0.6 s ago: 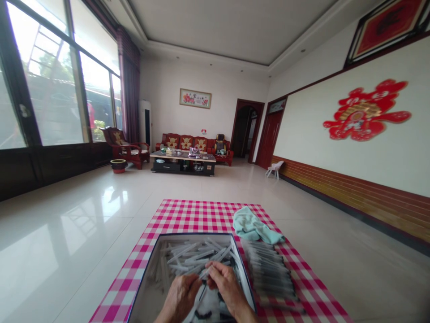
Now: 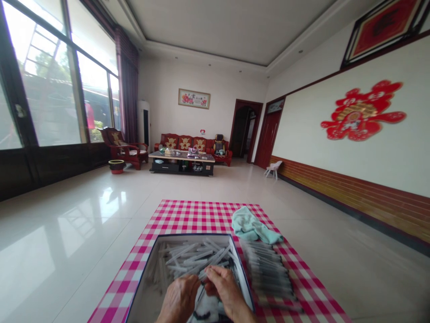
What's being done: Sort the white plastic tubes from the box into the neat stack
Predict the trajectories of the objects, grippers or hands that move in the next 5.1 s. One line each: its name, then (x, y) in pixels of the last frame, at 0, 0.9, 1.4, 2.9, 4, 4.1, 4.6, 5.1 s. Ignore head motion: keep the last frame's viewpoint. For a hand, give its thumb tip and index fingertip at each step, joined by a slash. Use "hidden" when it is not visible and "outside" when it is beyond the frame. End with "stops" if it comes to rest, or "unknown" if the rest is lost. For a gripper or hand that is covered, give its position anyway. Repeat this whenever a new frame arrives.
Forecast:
white plastic pen tube: (203, 276) (265, 252) (270, 291) hidden hidden hidden hidden hidden
white plastic pen tube: hidden hidden hidden (208, 276) (201, 275) (200, 275) (203, 278) (202, 281)
left hand: (196, 279)/(196, 293) (195, 273)/(195, 257) (195, 276)/(196, 262) (198, 281)/(202, 269) (194, 278)/(199, 279) (193, 279)/(199, 281) (196, 287)/(204, 276) (201, 282)/(202, 297)
right hand: (206, 268)/(204, 275) (267, 259)/(259, 252) (276, 296)/(262, 288) (226, 279)/(218, 282) (216, 268)/(214, 262) (216, 267)/(213, 263) (217, 266)/(211, 266) (216, 268)/(213, 262)

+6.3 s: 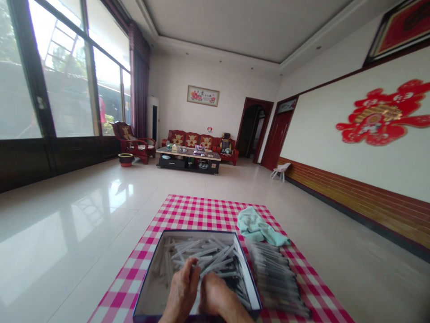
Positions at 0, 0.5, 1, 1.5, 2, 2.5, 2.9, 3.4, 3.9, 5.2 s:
white plastic pen tube: (191, 267) (199, 270) (205, 271) (206, 274) stops
left hand: (197, 267)/(200, 262) (200, 267)/(202, 262) (203, 272)/(207, 271) (205, 276)/(207, 284) (204, 276)/(203, 289) (204, 275)/(204, 287) (205, 276)/(205, 288) (206, 277)/(206, 289) (207, 278)/(206, 291) (205, 278)/(207, 282)
right hand: (202, 303)/(207, 303) (204, 280)/(204, 284) (211, 271)/(209, 266) (209, 273)/(207, 268) (209, 275)/(206, 271) (210, 269)/(209, 281) (212, 264)/(213, 284) (210, 267)/(214, 286) (212, 269)/(214, 286) (212, 266)/(213, 287)

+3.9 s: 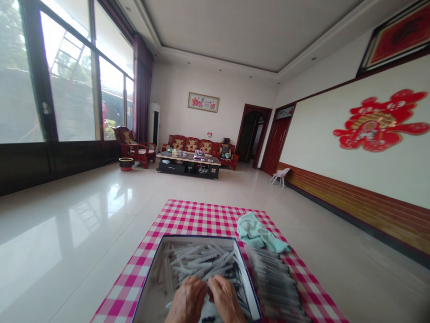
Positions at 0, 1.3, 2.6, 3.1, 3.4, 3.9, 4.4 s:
white plastic pen tube: (206, 284) (205, 284) (199, 268) (203, 274) (203, 276) (211, 278) (211, 279)
left hand: (206, 285)/(205, 299) (204, 285)/(206, 290) (197, 274)/(201, 274) (199, 279)/(204, 276) (200, 280)/(204, 281) (206, 285)/(211, 278) (209, 287)/(210, 295)
right hand: (211, 276)/(213, 294) (211, 272)/(212, 295) (232, 299)/(222, 302) (230, 309)/(223, 314) (219, 276)/(215, 275) (221, 268)/(219, 268) (216, 274)/(215, 273)

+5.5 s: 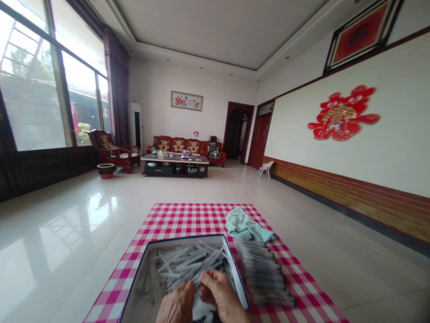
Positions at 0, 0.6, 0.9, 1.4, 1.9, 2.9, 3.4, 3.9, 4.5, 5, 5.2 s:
white plastic pen tube: (198, 285) (201, 264) (246, 242) (266, 288) (266, 291) hidden hidden hidden hidden hidden hidden
left hand: (190, 289)/(194, 295) (190, 284)/(188, 257) (191, 285)/(187, 257) (191, 286)/(190, 264) (185, 283)/(189, 278) unknown
right hand: (201, 272)/(202, 279) (199, 264)/(198, 263) (250, 238)/(246, 232) (272, 294)/(260, 289) (264, 294)/(258, 288) (262, 295)/(258, 288) (263, 295)/(258, 286) (263, 293)/(257, 287) (263, 294)/(256, 287) (233, 287)/(225, 286) (217, 304)/(206, 294)

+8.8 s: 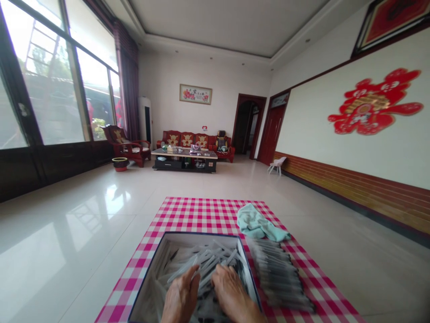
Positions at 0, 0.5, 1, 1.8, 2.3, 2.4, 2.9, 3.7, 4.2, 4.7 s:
white plastic pen tube: (193, 267) (197, 265) (205, 268) (204, 276) (199, 278) (200, 279) (199, 279) (205, 279) (204, 281) (205, 283)
thin pen refill: hidden (229, 246) (218, 256) hidden hidden hidden hidden hidden hidden hidden
left hand: (195, 274)/(199, 268) (198, 275)/(203, 267) (202, 279)/(206, 270) (204, 277)/(207, 284) (203, 277)/(207, 279) (202, 278)/(207, 280) (202, 277)/(205, 290) (205, 283)/(210, 289) (204, 284)/(204, 297) (205, 286)/(205, 298)
right hand: (222, 281)/(214, 286) (224, 251)/(226, 243) (219, 254)/(222, 247) (213, 265)/(212, 268) (231, 301)/(220, 306) (231, 302)/(220, 307) (219, 279)/(213, 280) (213, 279)/(205, 278) (210, 282)/(207, 280) (211, 276)/(211, 286)

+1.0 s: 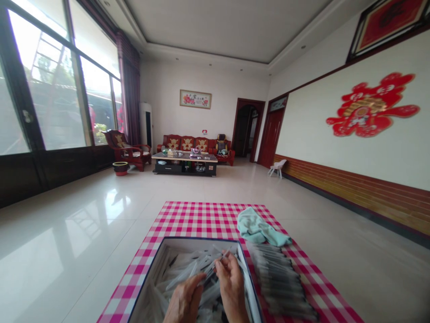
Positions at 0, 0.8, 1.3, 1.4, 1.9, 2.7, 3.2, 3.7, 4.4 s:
white plastic pen tube: (205, 275) (203, 284) (199, 285) (199, 286) (198, 287) (204, 286) (204, 289) (205, 291) (205, 292)
left hand: (201, 287)/(206, 277) (203, 284)/(206, 292) (202, 285)/(207, 287) (201, 285)/(207, 287) (202, 284)/(204, 298) (204, 291)/(210, 297) (203, 292)/(204, 305) (204, 294)/(205, 307) (205, 297)/(205, 309)
right hand: (218, 260)/(221, 253) (212, 272)/(211, 275) (232, 309)/(220, 315) (231, 311)/(220, 317) (219, 287)/(212, 287) (212, 286)/(205, 285) (210, 290)/(207, 288) (210, 283)/(210, 294) (211, 286)/(214, 304)

